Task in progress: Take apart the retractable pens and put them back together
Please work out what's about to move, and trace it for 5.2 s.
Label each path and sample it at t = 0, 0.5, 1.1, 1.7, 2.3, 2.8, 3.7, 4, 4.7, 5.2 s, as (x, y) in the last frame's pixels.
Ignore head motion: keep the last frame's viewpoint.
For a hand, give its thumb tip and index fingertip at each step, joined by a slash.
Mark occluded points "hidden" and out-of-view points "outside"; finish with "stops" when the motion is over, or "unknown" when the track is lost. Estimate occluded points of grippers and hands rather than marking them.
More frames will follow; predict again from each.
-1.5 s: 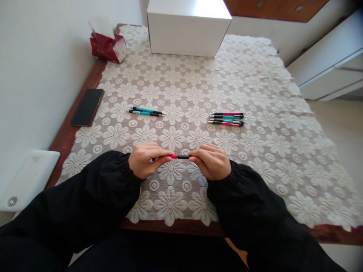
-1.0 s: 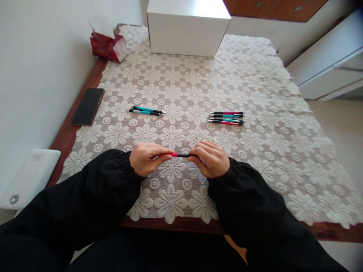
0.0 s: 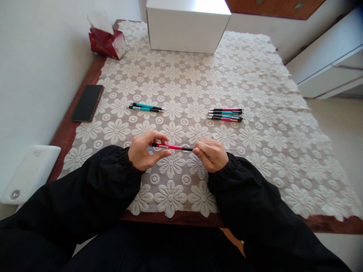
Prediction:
red and black retractable pen: (175, 147) (175, 148) (204, 143) (222, 120) (220, 120) (223, 122) stops
teal retractable pen (barrel): (144, 109) (144, 109) (144, 109) (144, 109) (145, 109) (146, 110) (175, 150) (178, 148) (176, 153) (175, 155)
left hand: (171, 150)/(168, 142) (170, 148)/(168, 146) (174, 153)/(176, 145) (151, 123)/(153, 117) (140, 110)/(141, 106) (147, 114)/(143, 111) (180, 158)/(178, 157) (173, 154)/(170, 150) (171, 155)/(170, 154) (171, 151)/(164, 158)
right hand: (193, 150)/(199, 159) (193, 147)/(203, 160) (199, 150)/(193, 148) (224, 124)/(217, 120) (223, 124)/(220, 124) (183, 146)/(183, 147) (179, 156)/(171, 148) (183, 152)/(172, 147) (179, 155)/(181, 158) (177, 156)/(181, 158)

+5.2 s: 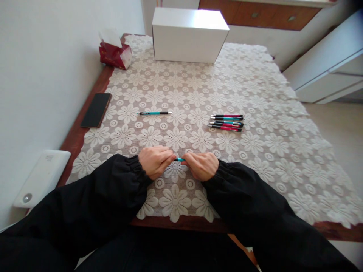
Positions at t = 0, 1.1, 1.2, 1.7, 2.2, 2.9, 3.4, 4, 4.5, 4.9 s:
teal retractable pen (barrel): (180, 159) (182, 160) (183, 160) (181, 159) (184, 158) (189, 151) (198, 143) (206, 141) (209, 141) (213, 137)
black pen grip with tip: hidden hidden hidden hidden hidden (168, 150) (161, 141) (160, 146) (162, 148) (164, 149)
thin white ink refill: hidden hidden hidden hidden hidden (180, 150) (183, 147) (186, 146) (186, 146) (183, 149)
left hand: (175, 156)/(168, 162) (179, 162)/(176, 159) (178, 160)/(175, 159) (178, 160)/(175, 160) (176, 157)/(174, 159) (169, 151)/(174, 149) (163, 144)/(166, 139) (162, 147)/(166, 148) (173, 152)/(173, 145) (173, 149)/(171, 150)
right hand: (181, 161)/(185, 162) (182, 161)/(182, 160) (182, 161)/(181, 158) (183, 160)/(181, 159) (183, 159)/(180, 157) (192, 149)/(186, 150) (200, 143)/(194, 143) (209, 140)/(203, 142) (209, 141)/(206, 140) (192, 148)/(191, 148)

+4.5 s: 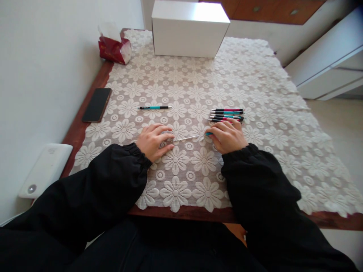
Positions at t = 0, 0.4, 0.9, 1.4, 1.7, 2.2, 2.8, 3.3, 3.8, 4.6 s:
left hand: (173, 145)/(174, 138) (173, 142)/(171, 143) (170, 144)/(169, 143) (158, 143)/(167, 135) (158, 140)/(167, 131) (161, 138)/(167, 135) (160, 137)/(166, 131) (166, 140)/(168, 139) (172, 148)/(174, 146) (169, 143)/(170, 143)
right hand: (209, 134)/(206, 134) (192, 141)/(191, 141) (197, 136)/(196, 137) (202, 135)/(199, 135) (211, 136)/(205, 138) (204, 135)/(199, 132) (213, 136)/(205, 133) (201, 137)/(203, 140) (201, 138)/(198, 135) (205, 137)/(206, 140)

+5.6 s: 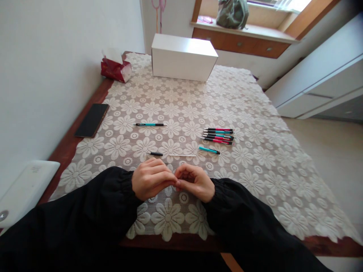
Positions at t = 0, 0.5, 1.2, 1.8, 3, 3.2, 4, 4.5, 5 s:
teal retractable pen (barrel): (209, 150) (209, 150) (207, 149) (183, 176) (175, 184) (167, 167) (170, 177) (175, 178) (174, 177)
thin white ink refill: (183, 156) (183, 156) (183, 156) (183, 156) (183, 156) (183, 156) (184, 156) (205, 179) (206, 179)
left hand: (175, 182)/(177, 182) (174, 181)/(172, 178) (171, 176)/(177, 176) (168, 171)/(174, 169) (176, 187)/(175, 181) (170, 176)/(172, 170) (172, 178)/(174, 174) (174, 180)/(176, 176) (174, 181)/(176, 177)
right hand: (174, 185)/(176, 180) (176, 186)/(174, 175) (206, 150)/(205, 147) (179, 177)/(177, 175) (178, 187)/(173, 181) (186, 168)/(181, 162) (193, 158)/(193, 161) (192, 181)/(191, 182) (193, 179)/(190, 180)

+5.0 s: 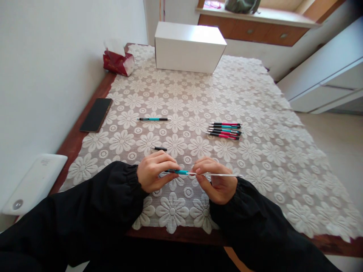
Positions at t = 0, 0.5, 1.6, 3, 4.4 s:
teal retractable pen (barrel): (179, 172) (179, 171) (180, 172) (181, 172) (166, 152)
thin white ink refill: (213, 175) (200, 173) (193, 173) (191, 173) (173, 141)
left hand: (179, 175)/(181, 171) (179, 176)/(181, 171) (178, 176)/(181, 172) (179, 177)/(182, 173) (165, 157)/(169, 152)
right hand: (199, 174)/(196, 175) (189, 175)/(184, 172) (193, 176)/(194, 178) (194, 173)/(196, 176) (176, 175)/(171, 163)

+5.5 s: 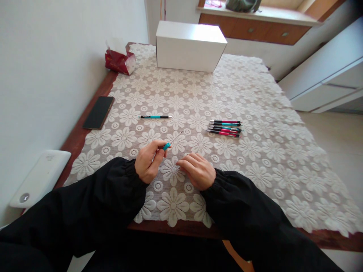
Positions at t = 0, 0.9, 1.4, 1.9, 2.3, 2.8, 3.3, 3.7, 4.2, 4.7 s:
teal retractable pen (barrel): (166, 147) (161, 146) (163, 146) (167, 150) (169, 152) (169, 152) (168, 151) (163, 146) (158, 145) (168, 154)
black pen grip with tip: hidden hidden hidden hidden hidden hidden hidden hidden (167, 140) (209, 137)
thin white ink refill: (176, 138) (157, 130) (163, 132) (174, 138) (179, 139) (178, 140) (177, 140) (166, 134) (165, 132) (183, 146)
small metal pen spring: hidden hidden hidden hidden (186, 130) (183, 132) (180, 134) (167, 131) (166, 130) (186, 143)
left hand: (164, 151)/(169, 149) (160, 151)/(162, 145) (163, 152)/(165, 147) (166, 155)/(170, 150) (167, 158)/(171, 153) (167, 158)/(171, 153) (167, 157)/(171, 152) (161, 153)/(165, 146) (158, 151)/(162, 147) (167, 158)/(172, 156)

